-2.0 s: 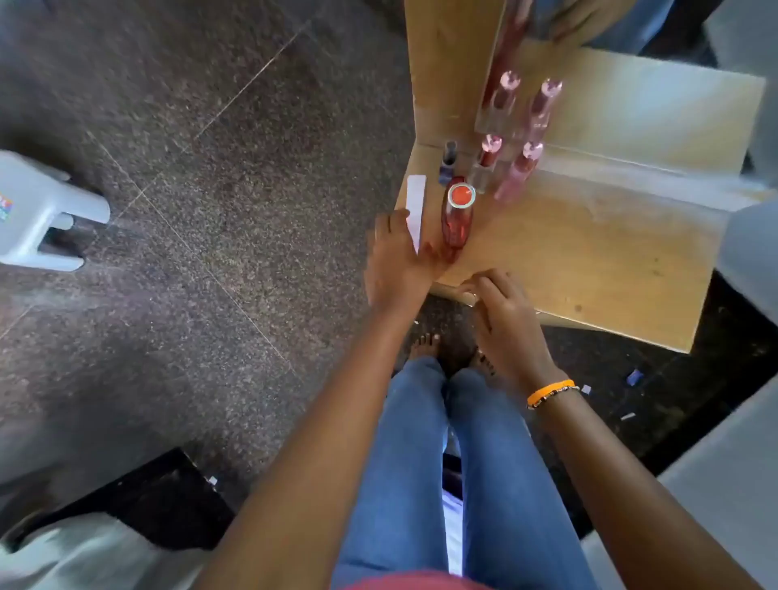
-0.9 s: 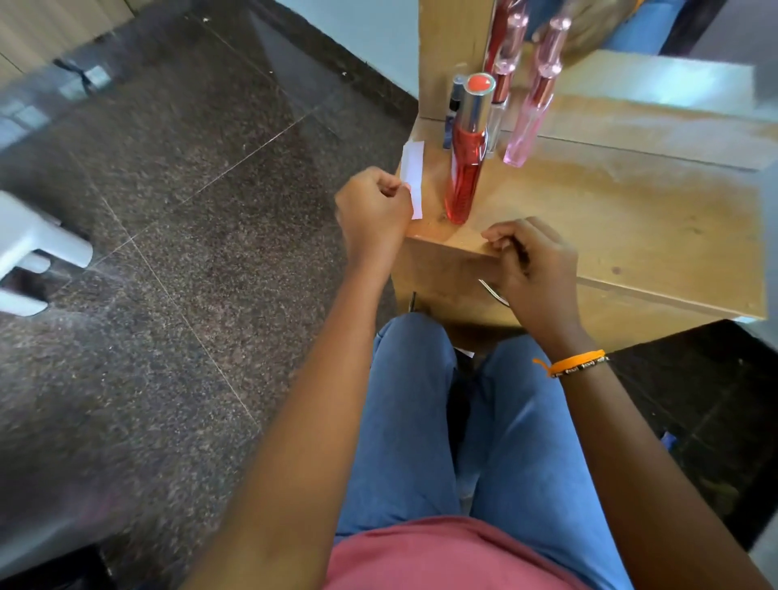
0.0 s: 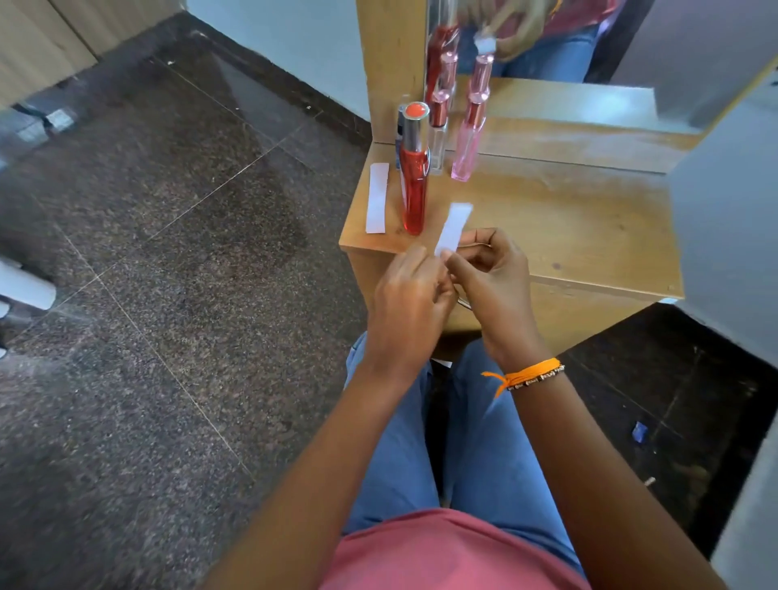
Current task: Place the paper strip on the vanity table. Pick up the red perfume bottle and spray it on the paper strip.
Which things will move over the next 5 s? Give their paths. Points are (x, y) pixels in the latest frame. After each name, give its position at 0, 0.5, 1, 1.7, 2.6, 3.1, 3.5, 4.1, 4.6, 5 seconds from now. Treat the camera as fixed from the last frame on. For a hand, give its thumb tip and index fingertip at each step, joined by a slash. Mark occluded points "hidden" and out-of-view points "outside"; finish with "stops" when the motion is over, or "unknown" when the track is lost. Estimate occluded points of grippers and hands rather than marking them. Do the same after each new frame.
white paper strip: (452, 231) (497, 216) (494, 225) (515, 224) (515, 224) (515, 224) (515, 224) (519, 192) (505, 215) (504, 215)
red perfume bottle: (415, 190) (415, 190) (414, 184) (492, 210) (480, 232) (501, 227) (546, 254) (571, 262) (571, 257) (565, 271)
silver cap with red top: (416, 125) (416, 125) (416, 127) (529, 173) (556, 163) (550, 171) stops
left hand: (439, 278)/(436, 292) (459, 249)/(454, 256) (458, 195)/(398, 151) (499, 230)/(495, 166) (494, 224)/(477, 184) (510, 202)/(500, 178) (494, 173)/(512, 195) (498, 212)/(492, 176) (494, 213)/(486, 202) (490, 208)/(486, 195)
right hand: (442, 253)/(458, 241) (491, 219)/(513, 201) (489, 231)/(501, 214) (561, 74)/(558, 103) (551, 172)/(542, 136) (499, 219)/(517, 147) (521, 260)/(561, 169) (594, 244)/(541, 185) (608, 214)/(556, 190) (587, 240)/(565, 190)

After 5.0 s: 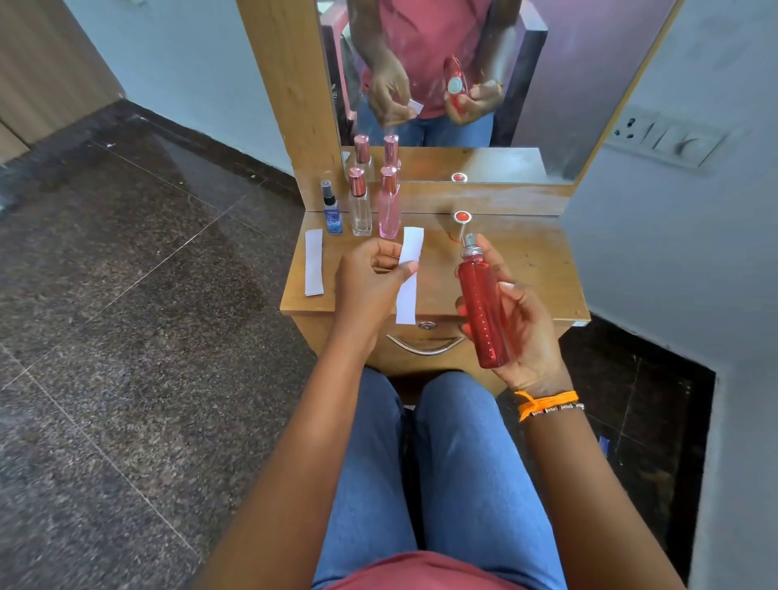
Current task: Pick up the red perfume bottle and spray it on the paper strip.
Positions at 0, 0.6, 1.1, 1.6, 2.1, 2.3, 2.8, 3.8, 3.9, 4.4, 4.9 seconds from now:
white paper strip: (408, 275) (407, 272) (407, 287) (415, 291) (416, 292) (415, 289) (421, 290) (424, 284) (425, 276) (427, 276) (428, 268)
red perfume bottle: (484, 310) (481, 302) (476, 301) (467, 298) (466, 300) (464, 300) (464, 305) (469, 307) (471, 308) (474, 309) (478, 303)
left hand: (412, 262)/(407, 252) (414, 261)/(416, 247) (409, 259)/(415, 247) (413, 271)/(423, 253) (412, 272)/(421, 253) (412, 271)/(418, 252) (418, 273)/(425, 254) (423, 265)/(420, 248) (424, 253)/(417, 240) (423, 282)/(425, 255) (431, 251)/(438, 239)
right hand: (494, 282)/(469, 242) (448, 310)/(483, 221) (452, 315)/(467, 233) (461, 311)/(445, 243) (451, 319)/(457, 243) (450, 319)/(456, 243) (452, 317)/(449, 248) (459, 313)/(460, 242) (460, 312)/(462, 242) (458, 310)/(466, 241) (457, 295)/(487, 229)

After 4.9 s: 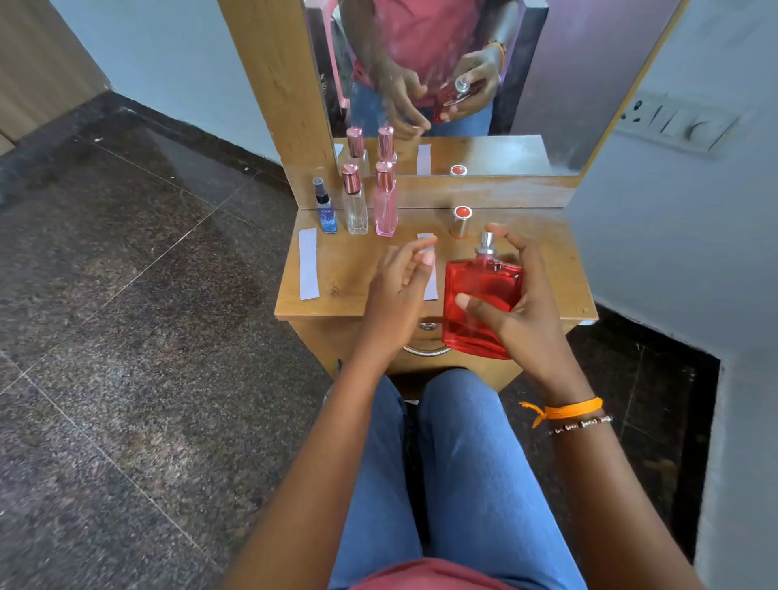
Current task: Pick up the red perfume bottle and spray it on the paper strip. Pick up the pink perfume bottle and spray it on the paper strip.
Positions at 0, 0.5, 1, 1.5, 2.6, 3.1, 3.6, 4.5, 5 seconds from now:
red perfume bottle: (481, 307) (431, 267) (430, 269) (441, 282) (467, 258) (446, 202) (440, 212) (434, 212) (434, 212)
silver cap with red top: (461, 220) (461, 220) (476, 167) (453, 214) (492, 191) (469, 141) (451, 157) stops
left hand: (431, 252)/(437, 238) (440, 284)/(432, 252) (437, 285)/(426, 250) (443, 297)/(438, 266) (435, 275)/(426, 251) (423, 293)/(433, 266) (419, 292)/(433, 263) (307, 278)/(290, 250) (310, 283)/(303, 261)
right hand: (459, 298)/(489, 229) (483, 218)/(473, 181) (479, 170)/(470, 138) (455, 218)/(433, 189) (474, 252)/(483, 229) (441, 193)/(462, 185) (432, 204)/(454, 198) (319, 260)/(312, 228) (320, 265)/(303, 233)

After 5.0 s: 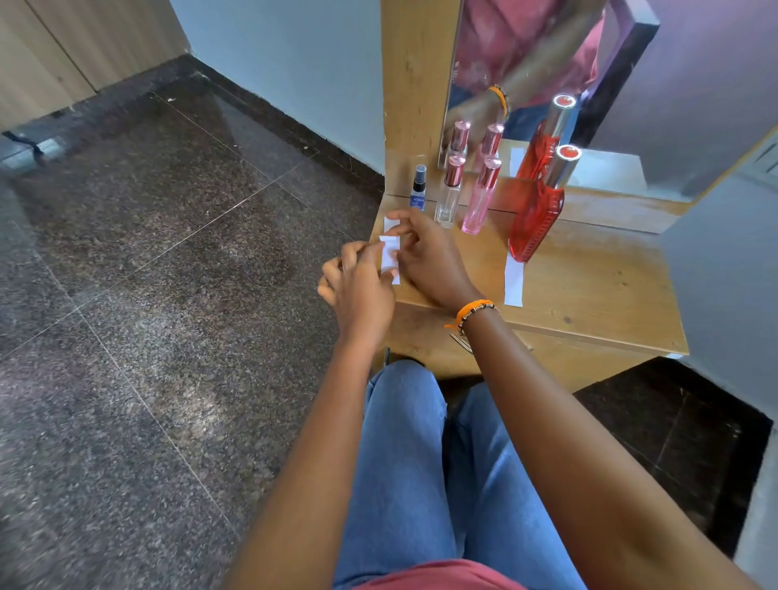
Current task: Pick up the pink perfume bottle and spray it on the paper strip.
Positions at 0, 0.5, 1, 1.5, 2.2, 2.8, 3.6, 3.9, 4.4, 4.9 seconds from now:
white paper strip: (390, 255) (391, 247) (392, 247) (470, 277) (483, 283) (483, 283) (483, 283) (483, 283) (480, 274) (477, 268)
pink perfume bottle: (477, 210) (477, 210) (477, 210) (477, 210) (477, 208) (472, 247) (431, 266) (429, 269) (481, 274) (524, 294)
metallic pink cap: (489, 173) (489, 173) (489, 173) (489, 173) (490, 172) (499, 205) (477, 203) (476, 211) (474, 223) (474, 223)
left hand: (391, 269)/(387, 246) (390, 268)/(386, 243) (392, 267)/(386, 245) (456, 282)/(461, 252) (456, 285)/(470, 273) (486, 256)/(483, 214) (443, 264)/(438, 251) (439, 262)/(423, 238) (494, 273)/(484, 249) (479, 257)/(457, 240)
right hand: (402, 253)/(392, 218) (400, 251)/(396, 210) (401, 247)/(400, 212) (481, 271)/(472, 252) (486, 206)/(502, 156) (471, 241)/(500, 193) (486, 207)/(468, 197) (485, 213)/(471, 200) (473, 293)/(485, 251) (517, 306)/(518, 261)

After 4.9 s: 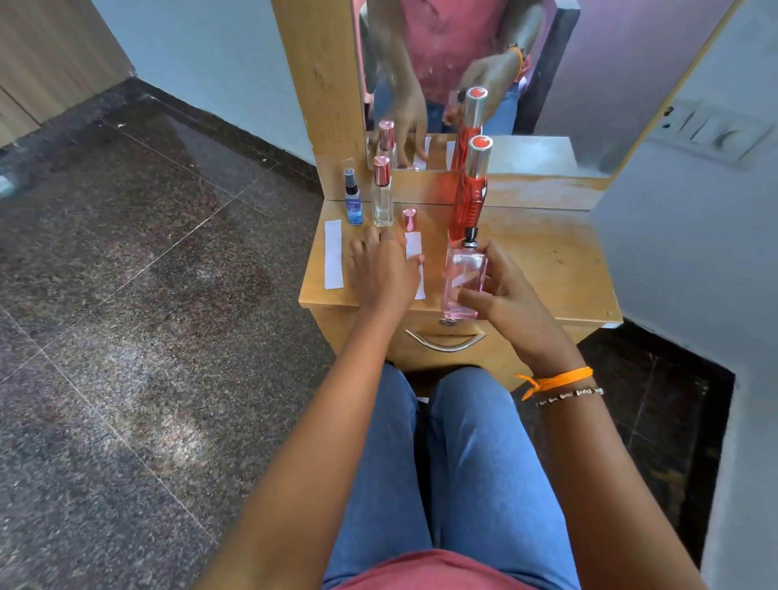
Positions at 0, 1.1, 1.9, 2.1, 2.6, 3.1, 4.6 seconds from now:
white paper strip: (416, 263) (422, 277) (445, 289) (459, 296) (457, 299) (467, 303) (519, 262)
pink perfume bottle: (463, 283) (467, 290) (495, 273) (486, 268) (481, 276) (516, 289) (513, 232)
left hand: (420, 252)/(399, 238) (427, 256)/(425, 256) (445, 263)/(442, 248) (459, 274)/(456, 252) (458, 278)/(455, 254) (470, 273)/(462, 255) (417, 227)/(413, 201)
right hand: (455, 295)/(449, 252) (453, 273)/(457, 245) (477, 275)/(489, 223) (483, 284)/(474, 227) (484, 289)/(474, 239) (486, 265)/(503, 253) (502, 247)/(518, 222)

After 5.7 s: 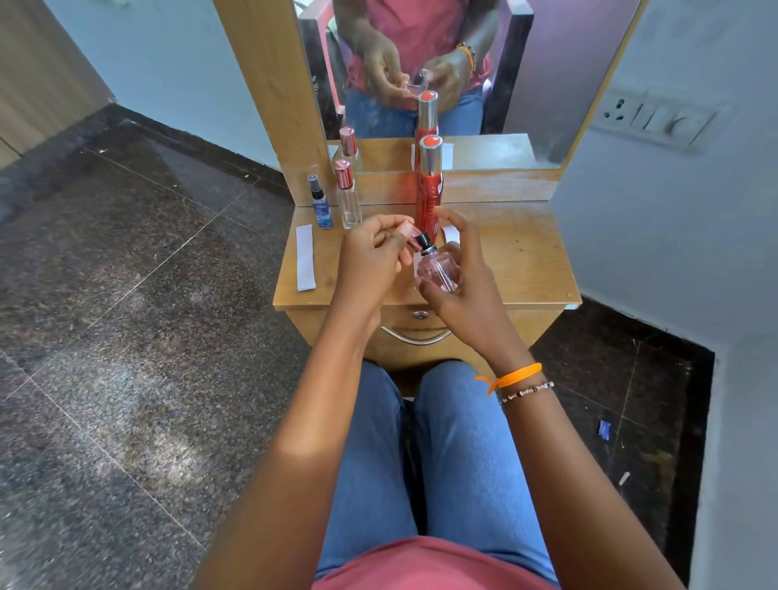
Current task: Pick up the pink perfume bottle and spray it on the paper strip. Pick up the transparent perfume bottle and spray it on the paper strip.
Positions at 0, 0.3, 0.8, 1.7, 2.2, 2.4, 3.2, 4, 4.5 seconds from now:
pink perfume bottle: (438, 270) (444, 274) (457, 283) (493, 239) (464, 212) stops
metallic pink cap: (410, 234) (429, 248) (456, 234) (512, 199) (474, 175) (473, 180) stops
left hand: (403, 225)/(412, 221) (423, 234)/(433, 229) (468, 300)/(472, 269) (482, 284)/(457, 249) (471, 285)/(460, 255) (474, 289)/(460, 256) (297, 278)/(290, 254) (296, 283)/(295, 256) (298, 280)/(296, 260)
right hand: (421, 284)/(435, 213) (427, 286)/(430, 210) (471, 229)/(451, 211) (484, 240)/(497, 208) (462, 220)/(462, 184) (463, 224)/(461, 192) (338, 266)/(335, 249) (303, 248)/(310, 243) (317, 246)/(315, 246)

